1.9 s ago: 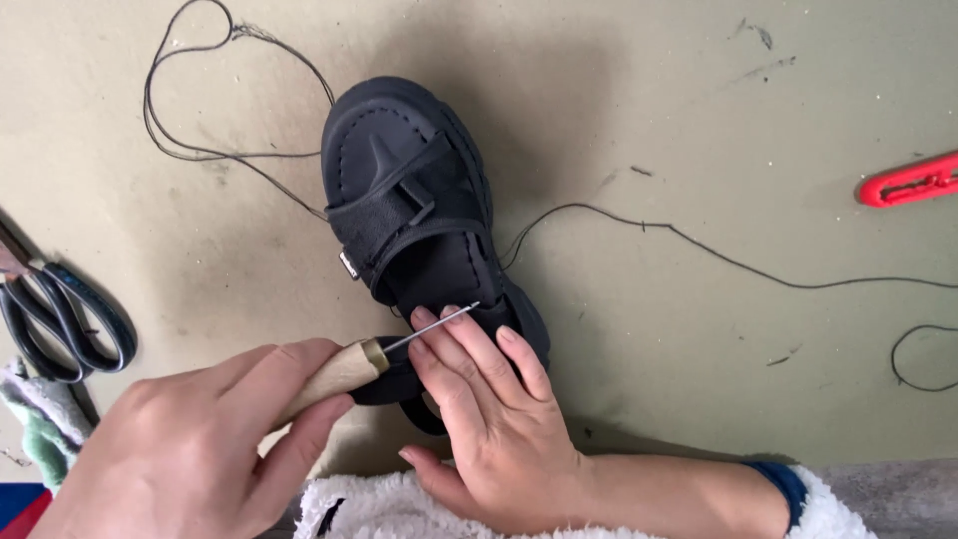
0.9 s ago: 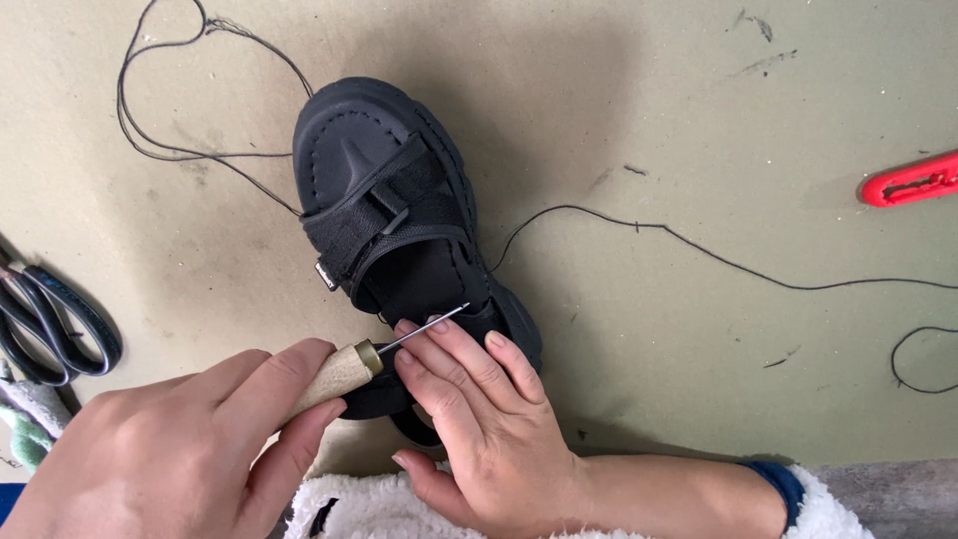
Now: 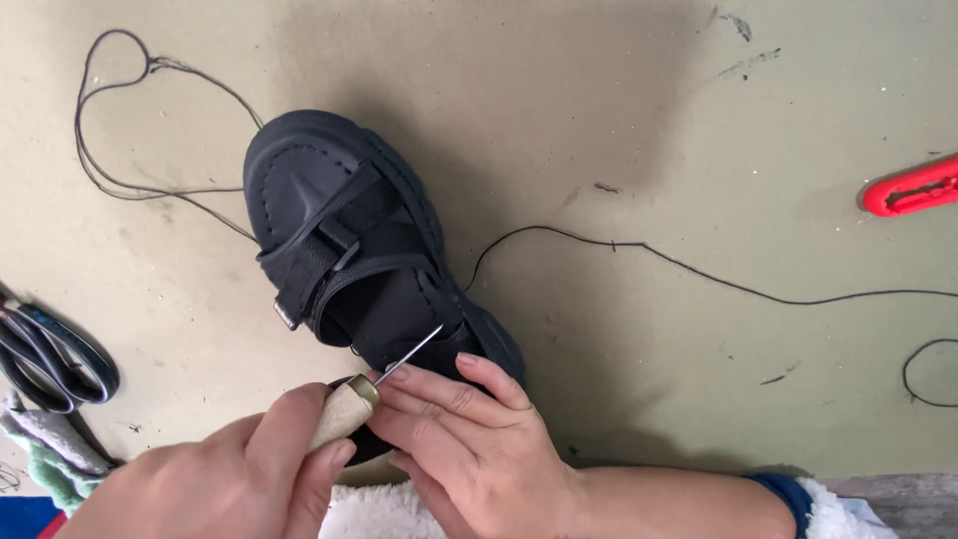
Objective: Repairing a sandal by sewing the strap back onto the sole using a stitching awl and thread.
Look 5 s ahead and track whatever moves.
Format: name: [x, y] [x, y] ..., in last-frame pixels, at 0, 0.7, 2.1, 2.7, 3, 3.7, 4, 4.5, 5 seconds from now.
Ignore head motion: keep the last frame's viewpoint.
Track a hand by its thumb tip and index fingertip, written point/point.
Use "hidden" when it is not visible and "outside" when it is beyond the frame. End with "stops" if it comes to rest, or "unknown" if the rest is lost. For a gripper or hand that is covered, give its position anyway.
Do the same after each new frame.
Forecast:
black sandal: [371, 269] [380, 269] [338, 342] [347, 335] [347, 334] [360, 328] [376, 307] [385, 286] [390, 280]
wooden-handled stitching awl: [350, 404] [357, 411] [304, 416] [310, 427] [307, 428] [330, 446] [343, 431] [330, 433] [331, 423]
left hand: [333, 454]/[307, 387] [358, 431]/[320, 382] [284, 448]/[312, 388] [281, 448]/[343, 439] [280, 430]/[293, 392] [322, 477]/[314, 396] [338, 464]/[326, 391] [323, 461]/[342, 405] [324, 442]/[350, 408]
right hand: [397, 434]/[372, 415] [430, 437]/[379, 417] [494, 446]/[494, 424] [421, 439]/[436, 343] [422, 435]/[436, 340] [442, 419]/[449, 333] [454, 400]/[459, 317] [466, 379]/[465, 303] [468, 376]/[468, 298]

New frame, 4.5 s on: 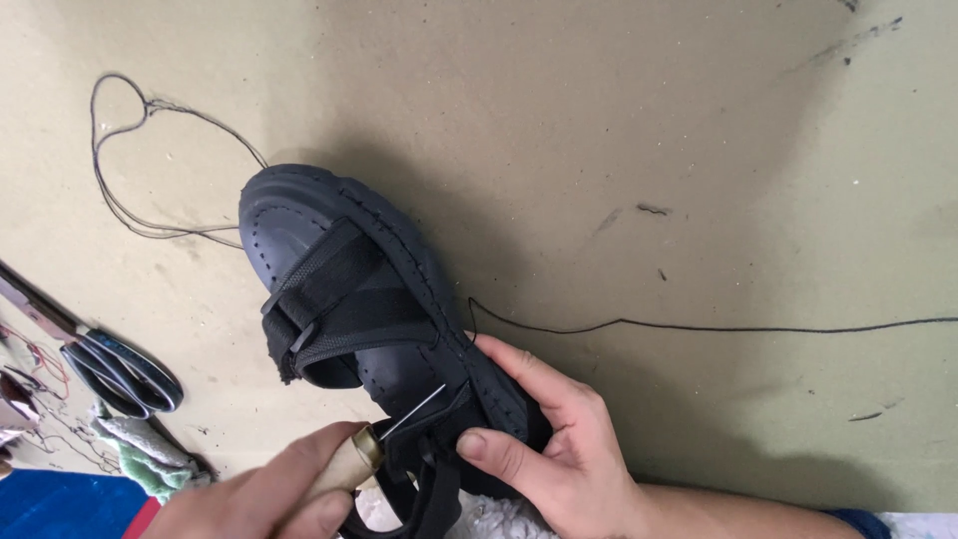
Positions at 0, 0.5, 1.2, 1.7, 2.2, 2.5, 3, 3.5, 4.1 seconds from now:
black sandal: [382, 332] [386, 327] [386, 328] [386, 331] [360, 361] [359, 364] [364, 359] [362, 365] [362, 371]
wooden-handled stitching awl: [350, 460] [349, 452] [349, 450] [341, 438] [335, 455] [337, 454] stops
left hand: [343, 490]/[363, 428] [340, 476]/[369, 434] [339, 474]/[365, 429] [328, 465]/[359, 398] [309, 461]/[379, 450] [317, 485]/[371, 417] [314, 486]/[372, 432] [319, 488]/[374, 420] [310, 485]/[369, 431]
right hand: [468, 437]/[472, 342] [470, 434]/[475, 336] [470, 439]/[471, 342] [467, 443]/[462, 344] [448, 462]/[451, 367] [449, 467]/[452, 369] [455, 457]/[458, 363] [454, 460]/[454, 370] [455, 462]/[454, 370]

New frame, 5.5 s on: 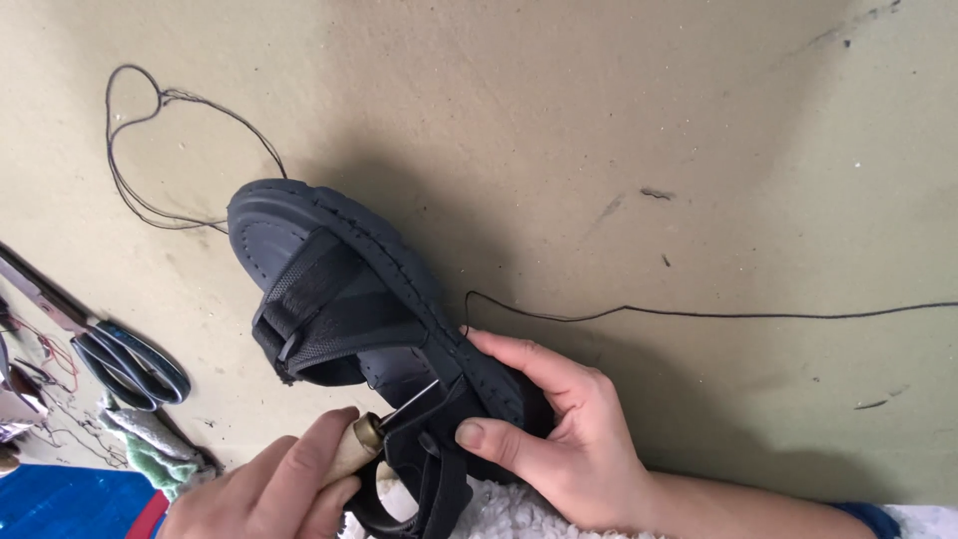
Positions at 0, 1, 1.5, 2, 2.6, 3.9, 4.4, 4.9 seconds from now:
black sandal: [380, 337] [369, 335] [382, 324] [389, 317] [396, 308] [402, 301] [407, 300] [366, 339]
wooden-handled stitching awl: [353, 445] [340, 446] [349, 434] [357, 433] [363, 428] [372, 419] [379, 414] [357, 412]
left hand: [351, 473]/[347, 412] [364, 460]/[315, 433] [368, 454]/[328, 441] [360, 449]/[332, 464] [373, 448]/[330, 467] [393, 429]/[350, 439] [344, 410]/[351, 446] [348, 418]/[339, 387]
right hand: [463, 426]/[467, 339] [458, 440]/[461, 350] [465, 426]/[469, 339] [469, 420]/[472, 333] [475, 416]/[474, 324] [481, 413]/[479, 317] [485, 413]/[478, 320] [445, 466]/[469, 349]

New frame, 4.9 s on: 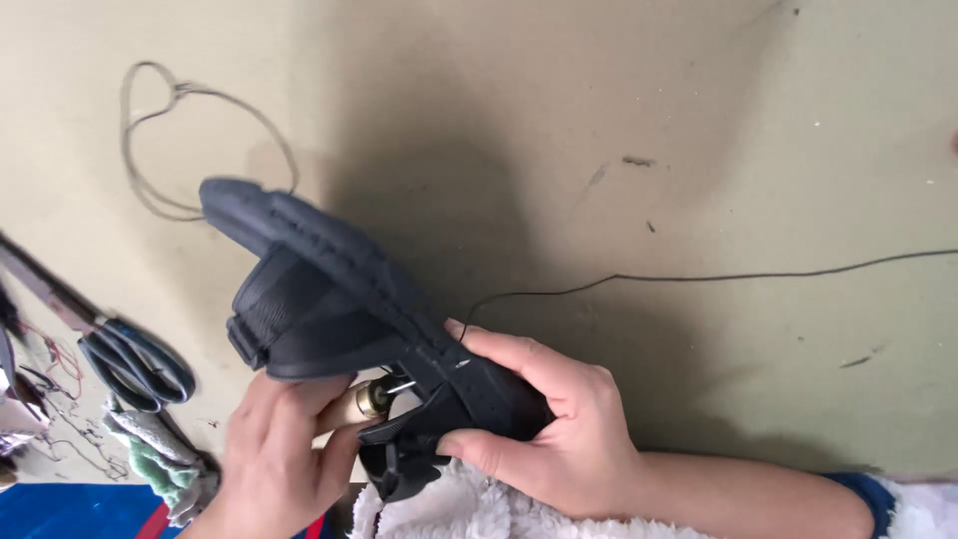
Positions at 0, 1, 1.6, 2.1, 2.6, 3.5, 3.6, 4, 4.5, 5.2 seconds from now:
black sandal: [365, 329] [321, 378] [318, 380] [322, 376] [319, 379] [331, 363] [335, 361] [340, 352] [364, 314] [372, 305]
wooden-handled stitching awl: [356, 404] [336, 413] [332, 418] [332, 417] [329, 417] [321, 421] [326, 418] [334, 409] [362, 376] [370, 371]
black thread: [615, 275] [615, 275] [615, 275] [615, 275] [615, 275] [615, 275] [615, 275] [732, 312] [628, 340] [653, 443]
left hand: [348, 411]/[339, 380] [323, 433]/[352, 394] [318, 439]/[345, 403] [318, 442]/[342, 400] [315, 442]/[339, 400] [308, 444]/[337, 406] [313, 440]/[341, 402] [318, 430]/[341, 402] [345, 403]/[377, 366] [368, 392]/[378, 363]
right hand: [441, 443]/[461, 332] [377, 467]/[392, 420] [377, 470]/[387, 421] [379, 467]/[392, 417] [374, 474]/[390, 417] [441, 462]/[458, 425] [461, 445]/[456, 393] [474, 366]/[466, 352] outside [438, 412]/[474, 301]

